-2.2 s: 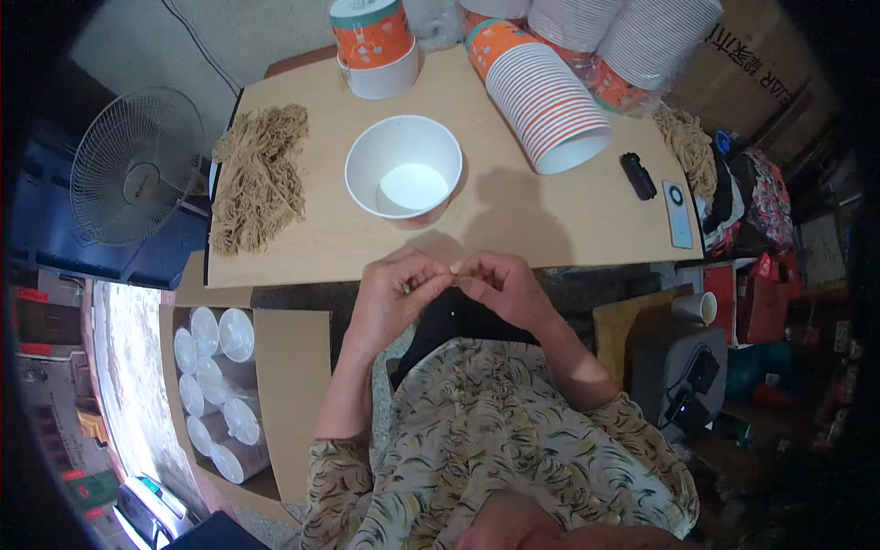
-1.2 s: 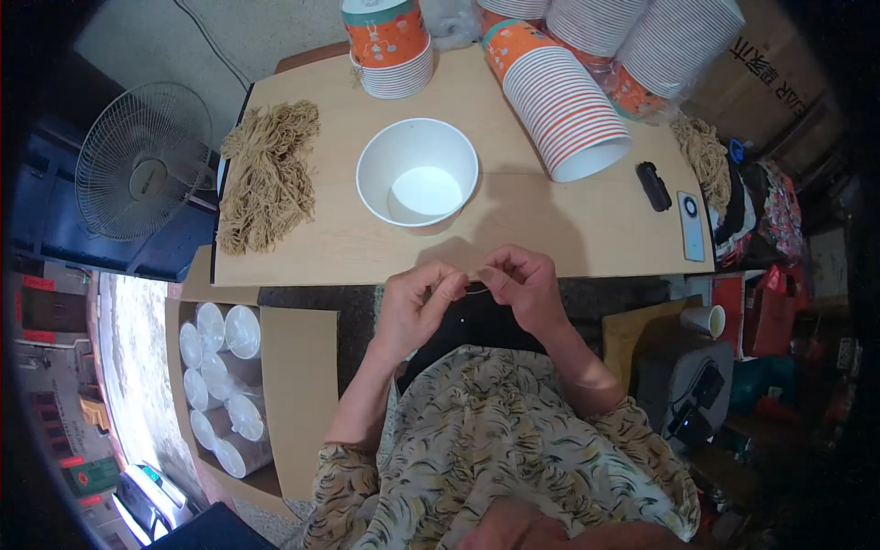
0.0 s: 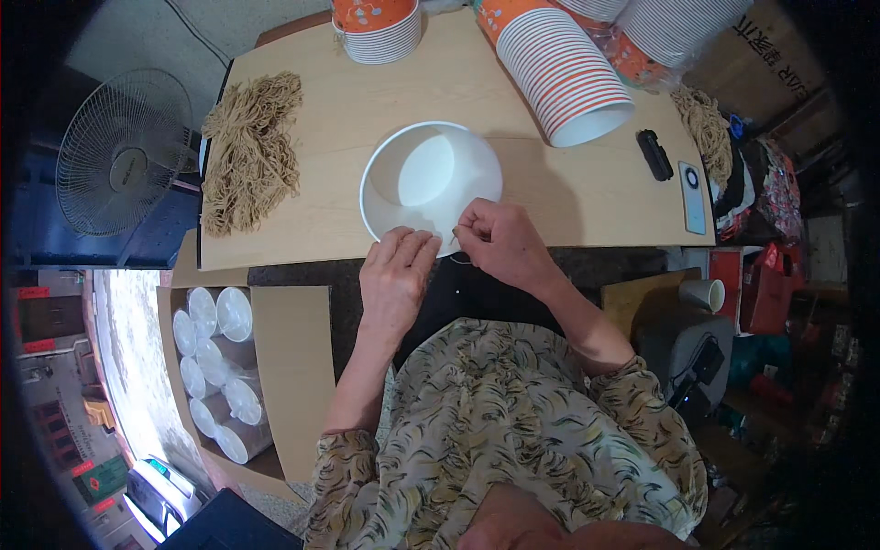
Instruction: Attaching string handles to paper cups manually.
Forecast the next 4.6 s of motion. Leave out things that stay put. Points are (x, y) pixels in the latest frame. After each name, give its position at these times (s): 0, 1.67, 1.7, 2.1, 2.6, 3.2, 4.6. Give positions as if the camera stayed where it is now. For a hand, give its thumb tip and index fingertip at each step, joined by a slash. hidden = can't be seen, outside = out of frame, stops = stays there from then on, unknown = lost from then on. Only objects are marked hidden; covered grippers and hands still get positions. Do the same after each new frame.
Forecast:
orange paper cup with white inside: (430, 186) (391, 160) (387, 158) (378, 160) stops
piece of tan twine: (455, 243) (463, 215) (464, 215) (473, 225) (479, 212) (476, 214) (442, 208)
left hand: (429, 263)/(435, 238) (417, 220)/(424, 204) (412, 217)/(418, 201) (451, 213)/(464, 178) (462, 197)/(456, 223) (464, 204)/(458, 229) (433, 213)/(432, 195)
right hand: (461, 229)/(468, 232) (469, 245)/(468, 247) (475, 252)/(475, 253) (486, 239)/(489, 244) (519, 189)/(499, 196) (495, 218)/(495, 217) (450, 202)/(452, 205)

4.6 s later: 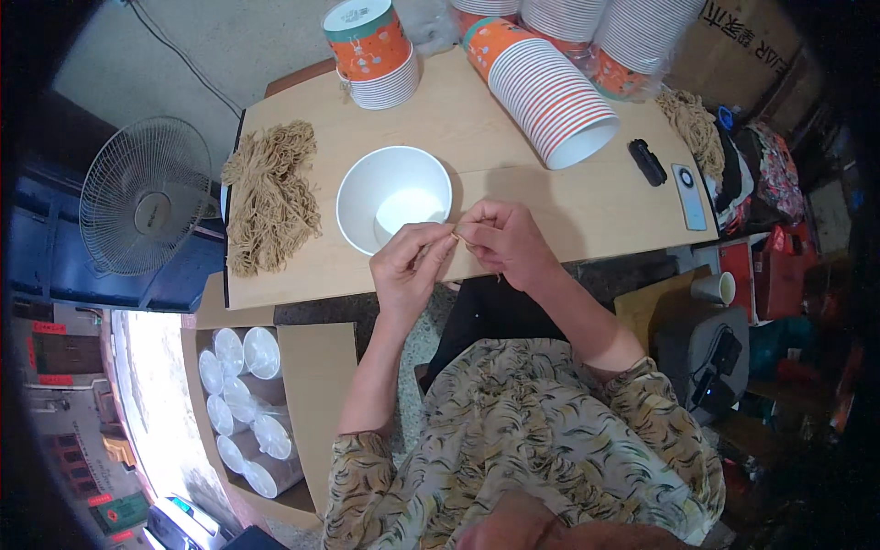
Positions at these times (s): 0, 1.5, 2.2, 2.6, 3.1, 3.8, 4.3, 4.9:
left hand: (448, 241)/(445, 225) (447, 235)/(449, 227) (450, 242)/(455, 237) (452, 247)/(453, 239) (449, 253)/(447, 245) (448, 250)/(446, 246) (447, 251)/(444, 248) (446, 249)/(448, 239)
right hand: (461, 229)/(464, 232) (463, 237)/(461, 234) (481, 205)/(475, 216) (461, 238)/(459, 240) (463, 244)/(462, 248) (463, 238)/(462, 241) (468, 235)/(460, 227) (466, 235)/(462, 234)

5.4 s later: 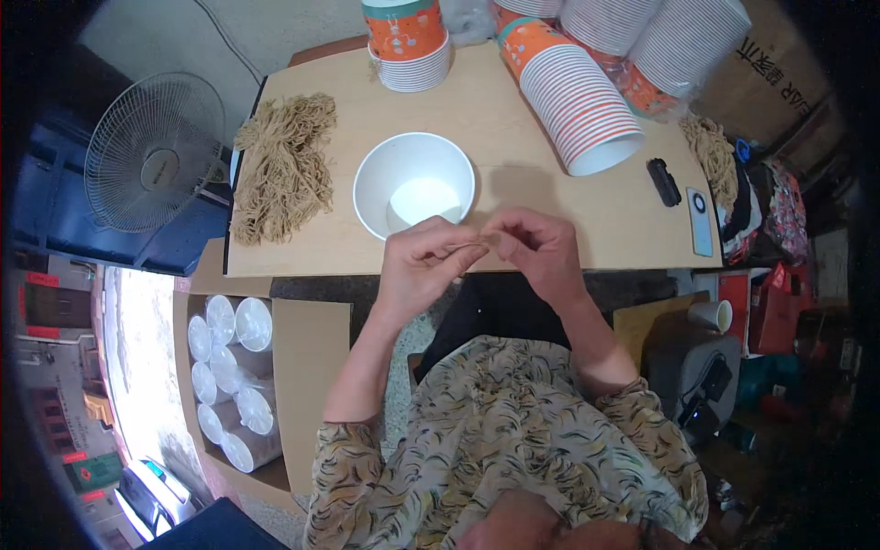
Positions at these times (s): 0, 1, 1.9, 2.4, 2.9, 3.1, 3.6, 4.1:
orange paper cup with white inside: (414, 186) (413, 189) (392, 192) (417, 170) stops
piece of tan twine: (483, 242) (499, 259) (482, 158) (450, 129) (461, 154) (457, 160) (463, 167) (462, 169)
left hand: (476, 249)/(479, 230) (426, 249)/(431, 239) (373, 251)/(373, 234) (462, 218)/(463, 186) (478, 284)/(477, 281) (476, 288)/(471, 286) (459, 288)/(461, 291) (463, 278)/(464, 277)
right hand: (490, 238)/(487, 230) (579, 280)/(565, 275) (537, 154)/(520, 156) (504, 133)/(486, 135) (488, 242)/(479, 225) (473, 278)/(466, 269) (481, 279)/(483, 277) (484, 257)/(485, 260)

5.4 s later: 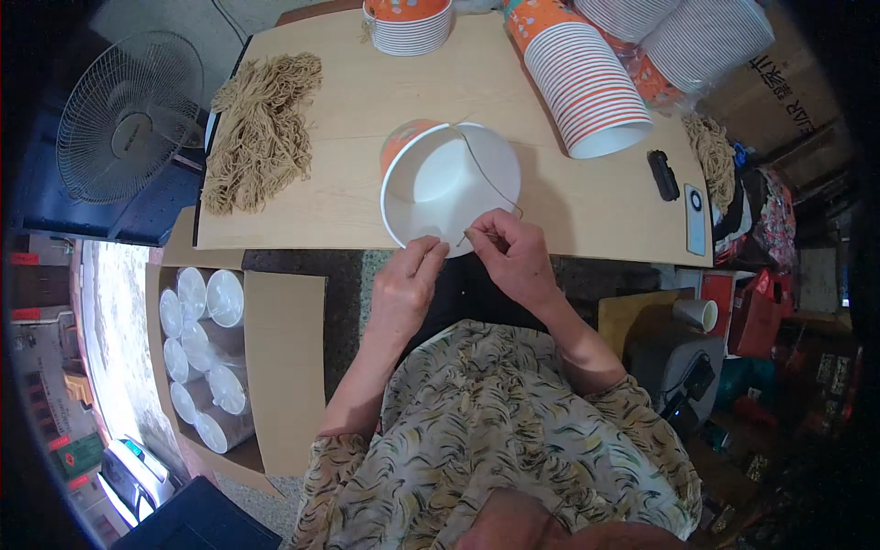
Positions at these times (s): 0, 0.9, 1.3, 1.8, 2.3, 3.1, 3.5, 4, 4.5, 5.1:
orange paper cup with white inside: (448, 186) (412, 164) (418, 162) (413, 161) (437, 157) (442, 152) (432, 155) (439, 159) (450, 169) (454, 174)
piece of tan twine: (498, 190) (463, 149) (468, 144) (462, 145) (476, 150) (451, 140) (456, 160) (443, 164) (444, 180) (437, 182)
left hand: (435, 265)/(443, 246) (423, 231)/(439, 217) (428, 228)/(441, 210) (434, 228)/(441, 209) (444, 211)/(449, 209) (444, 193)/(467, 205) (437, 183)/(460, 198) (425, 181)/(432, 186) (426, 189)/(427, 183) (424, 192)/(426, 183)
right hand: (470, 234)/(477, 234) (493, 216)/(497, 203) (444, 231)/(440, 230) (489, 239)/(488, 234) (475, 231)/(472, 224) (460, 182)/(459, 176) (468, 161)/(470, 167) (458, 159)/(456, 164) (447, 164)/(443, 171) (444, 182)/(446, 190)

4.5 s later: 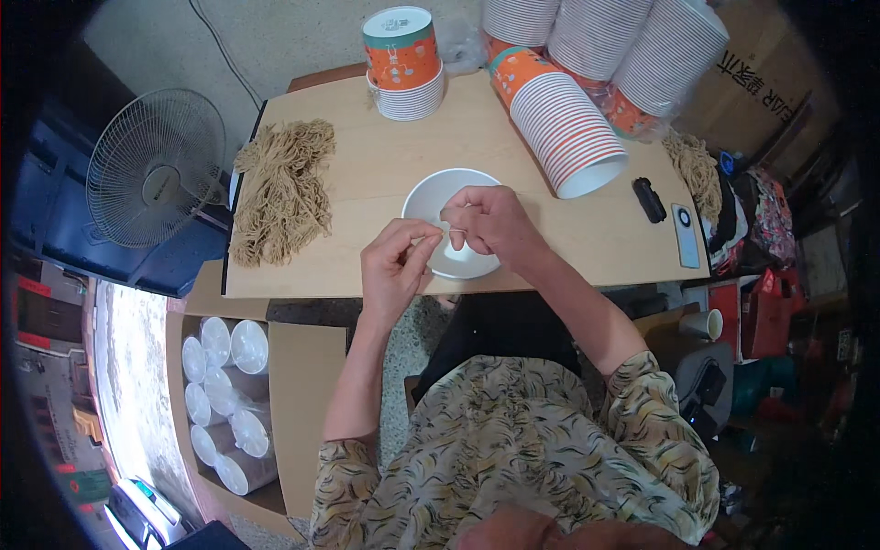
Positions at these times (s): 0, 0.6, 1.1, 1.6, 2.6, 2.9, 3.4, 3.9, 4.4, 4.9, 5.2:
orange paper cup with white inside: (452, 220) (456, 224) (459, 223) (468, 220) (474, 219) (477, 219) (478, 221) (480, 227) stops
piece of tan twine: (448, 230) (443, 232) (454, 228) (457, 242) (463, 251) (457, 249) (459, 259) (461, 256) (458, 262) (460, 249) (460, 252)
left hand: (434, 238)/(435, 233) (433, 241)/(434, 233) (431, 241)/(432, 239) (443, 247)/(444, 236) (450, 252)/(454, 242) (448, 251)/(451, 243) (448, 256)/(447, 252) stops
right hand: (450, 216)/(447, 222) (448, 231)/(451, 238) (469, 239)/(468, 223) (464, 250)/(466, 244) (467, 242)/(465, 243) (461, 234)/(453, 235) (463, 253)/(456, 249) (466, 247)/(463, 246) (461, 257)/(464, 257) (460, 247)/(456, 247) (464, 246)/(463, 252)

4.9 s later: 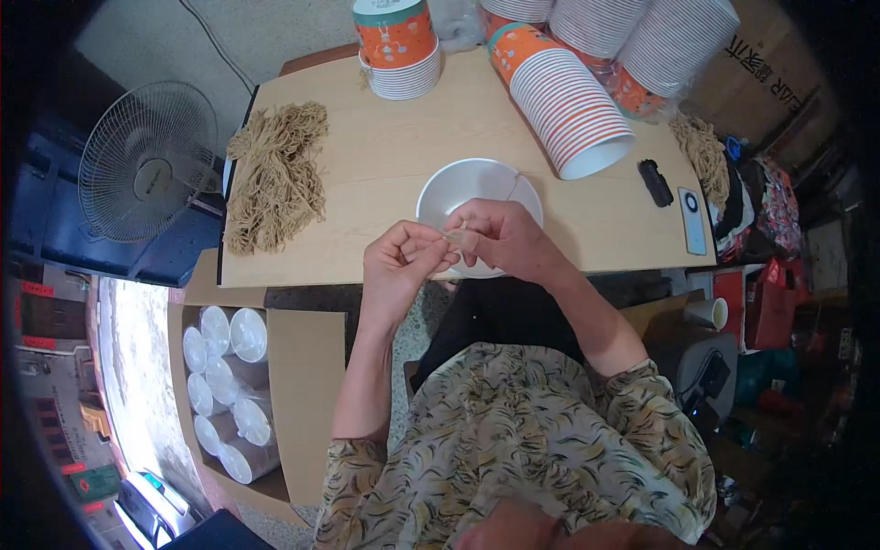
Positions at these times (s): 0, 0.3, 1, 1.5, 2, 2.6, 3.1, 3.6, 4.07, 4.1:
orange paper cup with white inside: (480, 213) (479, 214) (478, 217) (481, 225) (484, 224) (459, 155) (426, 53) outside (398, 20) (400, 22)
piece of tan twine: (457, 234) (457, 238) (462, 235) (466, 239) (493, 220) hidden hidden hidden (371, 92) (374, 95)
left hand: (441, 242)/(440, 238) (445, 244)/(443, 239) (448, 239)/(452, 232) (452, 251)/(456, 245) (442, 271)/(446, 259) (409, 201)/(407, 204) (376, 102)/(375, 109) (329, 2)/outside (357, 75)/(359, 73) (361, 82)/(362, 81)
right hand: (457, 232)/(453, 232) (461, 231)/(460, 237) (474, 229)/(477, 229) (478, 231)/(481, 234) (532, 186)/(525, 192) (513, 158)/(527, 69) (485, 103)/outside outside (365, 23)/outside (365, 27)/outside

